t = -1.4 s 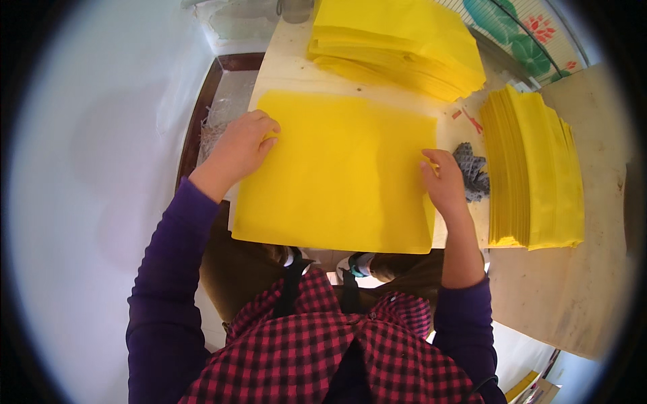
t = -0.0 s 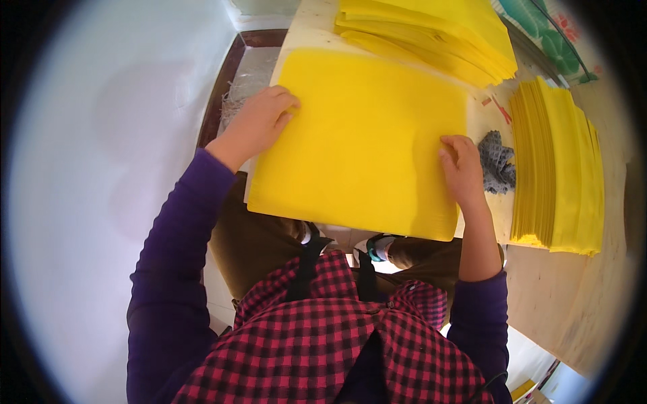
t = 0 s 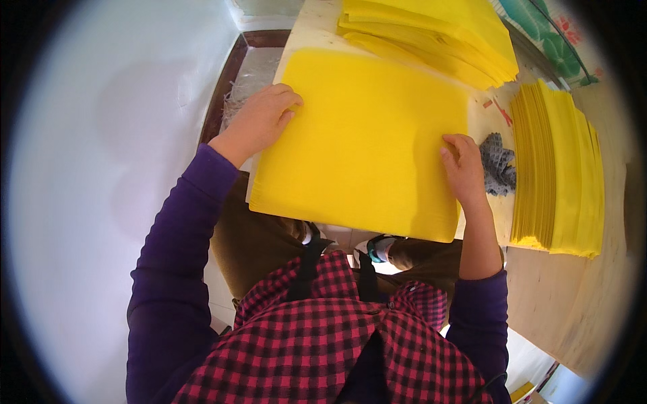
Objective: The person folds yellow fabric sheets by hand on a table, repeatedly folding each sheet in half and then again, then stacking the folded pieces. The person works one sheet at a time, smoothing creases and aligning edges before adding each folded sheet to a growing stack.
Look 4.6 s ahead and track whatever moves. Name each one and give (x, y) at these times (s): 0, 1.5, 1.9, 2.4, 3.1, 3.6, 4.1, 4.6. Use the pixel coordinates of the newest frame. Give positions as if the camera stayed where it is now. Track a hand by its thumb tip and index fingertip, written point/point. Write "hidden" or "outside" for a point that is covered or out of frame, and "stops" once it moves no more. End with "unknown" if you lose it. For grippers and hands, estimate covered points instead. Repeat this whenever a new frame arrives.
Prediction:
left hand: (287, 115)/(294, 107) (284, 130)/(291, 124) (281, 141)/(291, 131) (270, 170)/(279, 147) (268, 170)/(275, 159) stops
right hand: (446, 152)/(448, 141) (450, 167)/(453, 154) (446, 182)/(448, 168) (447, 203)/(450, 185) (446, 201)/(448, 189) (446, 199)/(447, 194) (450, 205)/(453, 200) (456, 210)/(459, 204)

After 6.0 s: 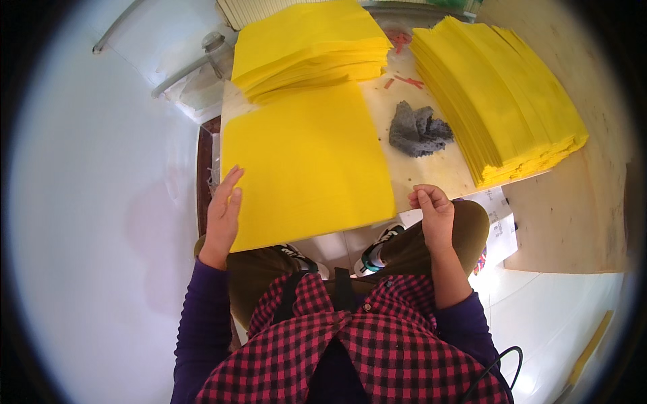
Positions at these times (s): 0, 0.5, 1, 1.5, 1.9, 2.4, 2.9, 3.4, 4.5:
left hand: (239, 190)/(242, 172) (362, 189)/(366, 161) (370, 201)/(368, 166) unknown
right hand: (420, 191)/(414, 189) (430, 201)/(422, 207) (408, 143)/(412, 135) (409, 189)/(405, 181) (394, 203)/(396, 191) (390, 199)/(394, 192) (385, 192)/(392, 187) (409, 180)/(409, 182) (396, 210)/(396, 194)

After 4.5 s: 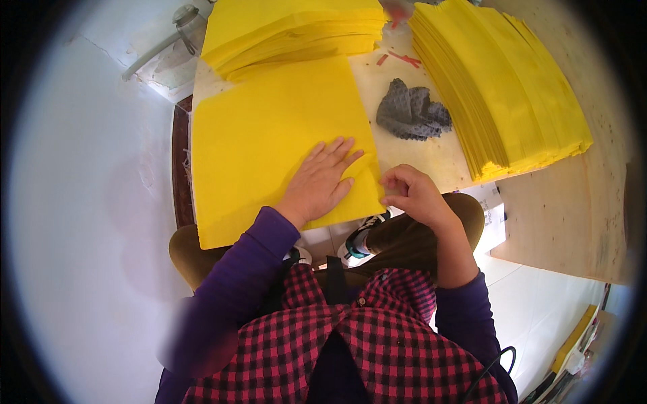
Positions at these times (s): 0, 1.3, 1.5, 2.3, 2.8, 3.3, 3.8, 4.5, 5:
right hand: (386, 201)/(386, 184) (379, 183)/(381, 179) (379, 181)/(380, 178) (379, 159)/(380, 154) (381, 197)/(381, 185) (380, 188)/(383, 185) (369, 169)/(372, 166) (384, 200)/(384, 192) (383, 183)/(385, 182)

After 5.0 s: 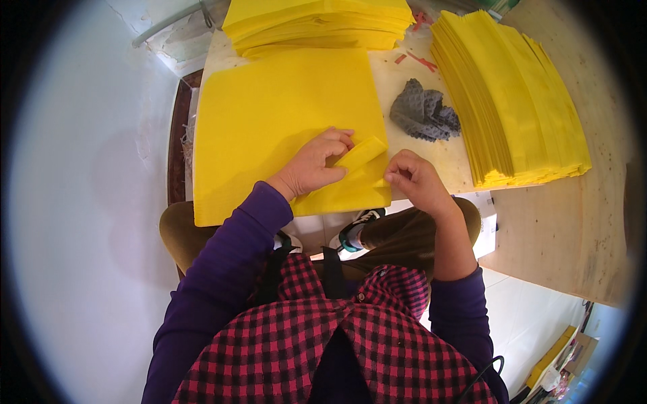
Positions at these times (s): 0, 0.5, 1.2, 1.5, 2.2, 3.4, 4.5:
right hand: (389, 177)/(392, 176) (382, 169)/(380, 166) (374, 177)/(375, 174) (371, 169)/(372, 166) (372, 164)/(371, 161) (414, 134)/(418, 125) (385, 192)/(388, 186)

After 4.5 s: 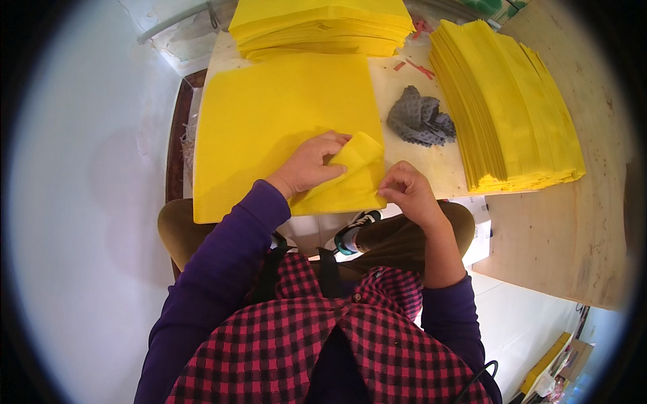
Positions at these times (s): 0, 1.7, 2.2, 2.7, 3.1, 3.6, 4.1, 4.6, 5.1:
right hand: (381, 194)/(384, 189) (379, 184)/(381, 183) (376, 171)/(375, 174) (379, 170)/(375, 172) (388, 184)/(382, 179) (382, 200)/(381, 179) (376, 180)/(377, 177) (376, 184)/(376, 177) (374, 186)/(375, 177)

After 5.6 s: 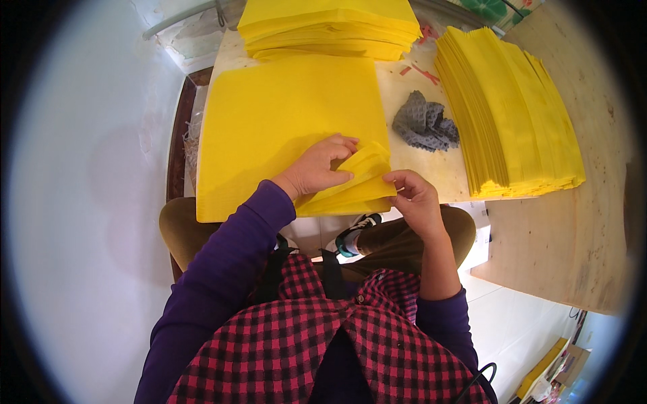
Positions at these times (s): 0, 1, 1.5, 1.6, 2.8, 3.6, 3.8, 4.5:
right hand: (389, 196)/(385, 178) (380, 178)/(380, 172) (375, 149)/(376, 143) (384, 146)/(385, 141) (388, 202)/(389, 190) (375, 158)/(379, 153) (382, 157)/(386, 151) (384, 195)/(387, 190)

